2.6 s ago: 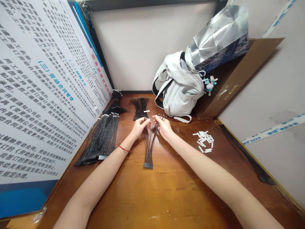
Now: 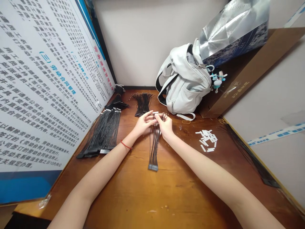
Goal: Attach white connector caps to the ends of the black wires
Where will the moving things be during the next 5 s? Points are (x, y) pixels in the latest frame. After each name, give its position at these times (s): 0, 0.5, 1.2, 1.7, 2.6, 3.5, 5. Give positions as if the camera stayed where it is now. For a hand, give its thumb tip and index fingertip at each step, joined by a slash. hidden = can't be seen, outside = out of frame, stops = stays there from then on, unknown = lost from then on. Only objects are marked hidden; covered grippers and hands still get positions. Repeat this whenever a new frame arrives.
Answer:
black wire harness with white connector: (154, 141) (147, 132) (147, 121) (145, 120) (147, 122) (157, 136) (159, 143)
left hand: (157, 121)/(157, 114) (142, 109)/(140, 113) (149, 112)/(148, 114) (147, 110)/(146, 113) (151, 113)/(150, 116) (153, 114)/(155, 120) (152, 116)/(150, 113)
right hand: (155, 114)/(155, 116) (146, 122)/(147, 123) (151, 117)/(152, 117) (147, 125)/(148, 121) (151, 118)/(153, 118) (154, 115)/(156, 115) (151, 117)/(153, 119)

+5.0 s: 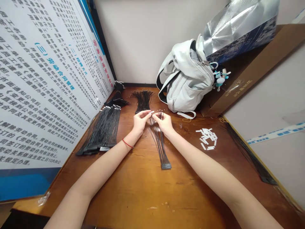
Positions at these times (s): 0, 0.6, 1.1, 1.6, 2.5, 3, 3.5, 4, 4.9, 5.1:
black wire harness with white connector: (159, 141) (160, 141) (159, 141) (159, 141) (160, 139) (154, 125) (146, 121) stops
left hand: (153, 114)/(151, 111) (154, 114)/(151, 111) (153, 115)/(152, 112) (154, 115)/(152, 112) (159, 118)/(155, 121) (153, 113)/(152, 114) (150, 110)/(148, 113) (145, 108)/(145, 112) (146, 108)/(146, 111) (149, 109)/(148, 112)
right hand: (152, 115)/(154, 116) (152, 115)/(154, 116) (153, 115)/(154, 116) (153, 115)/(154, 117) (157, 111)/(157, 113) (152, 115)/(153, 121) (148, 118)/(152, 120) (146, 126)/(148, 123) (147, 127)/(146, 124) (148, 124)/(148, 121)

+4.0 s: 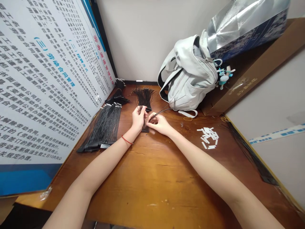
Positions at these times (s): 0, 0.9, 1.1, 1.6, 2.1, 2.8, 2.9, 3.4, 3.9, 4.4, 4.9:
black wire harness with white connector: (146, 118) (146, 118) (147, 118) (150, 119) (154, 126) (157, 136) (157, 136) stops
left hand: (147, 106)/(146, 110) (147, 106)/(147, 109) (150, 107)/(149, 110) (152, 109)/(150, 108) (156, 111)/(153, 117) (156, 112)/(155, 112) (157, 112)/(155, 111) (155, 110)/(157, 110) (153, 112)/(152, 108) stops
right hand: (147, 124)/(149, 122) (148, 125)/(147, 122) (149, 122)/(149, 119) (152, 118)/(153, 115) (154, 114)/(155, 114) (154, 113)/(156, 114) (156, 111)/(156, 112) (156, 110)/(157, 114) (156, 111)/(157, 114) stops

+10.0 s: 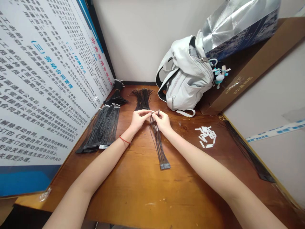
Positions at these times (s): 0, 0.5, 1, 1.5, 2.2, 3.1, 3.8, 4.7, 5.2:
black wire harness with white connector: (158, 141) (157, 133) (149, 121) (145, 118) (146, 119) (148, 128) (147, 130) (148, 131) (149, 131)
left hand: (153, 114)/(152, 112) (156, 115)/(152, 117) (148, 108)/(147, 108) (148, 108)/(147, 109) (150, 111)/(149, 111) (153, 117)/(148, 113) (154, 116)/(148, 113) (151, 113)/(145, 113) (152, 114)/(145, 114)
right hand: (153, 114)/(153, 117) (153, 111)/(154, 113) (148, 116)/(150, 118) (146, 120)/(148, 118) (148, 120)/(149, 118) (149, 120)/(151, 121) (154, 111)/(153, 111) (154, 110)/(153, 113) (155, 108)/(155, 112)

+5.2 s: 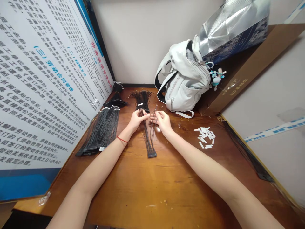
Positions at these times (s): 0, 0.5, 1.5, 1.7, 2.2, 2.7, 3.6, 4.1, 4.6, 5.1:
black wire harness with white connector: (149, 133) (149, 135) (151, 139) (151, 139) (151, 140) (152, 140) (155, 139) (143, 123) stops
left hand: (151, 116)/(145, 115) (153, 118)/(149, 114) (151, 115)/(149, 110) (151, 115)/(149, 110) (151, 116)/(149, 111) (150, 114)/(149, 111) (156, 121)/(155, 119) (135, 104)/(134, 107) stops
right hand: (154, 110)/(155, 114) (152, 113)/(152, 113) (150, 115)/(151, 116) (150, 115)/(151, 117) (150, 115)/(151, 116) (150, 115)/(151, 116) (153, 112)/(153, 113) (144, 124)/(147, 125) (149, 133)/(147, 127) (149, 131)/(146, 125)

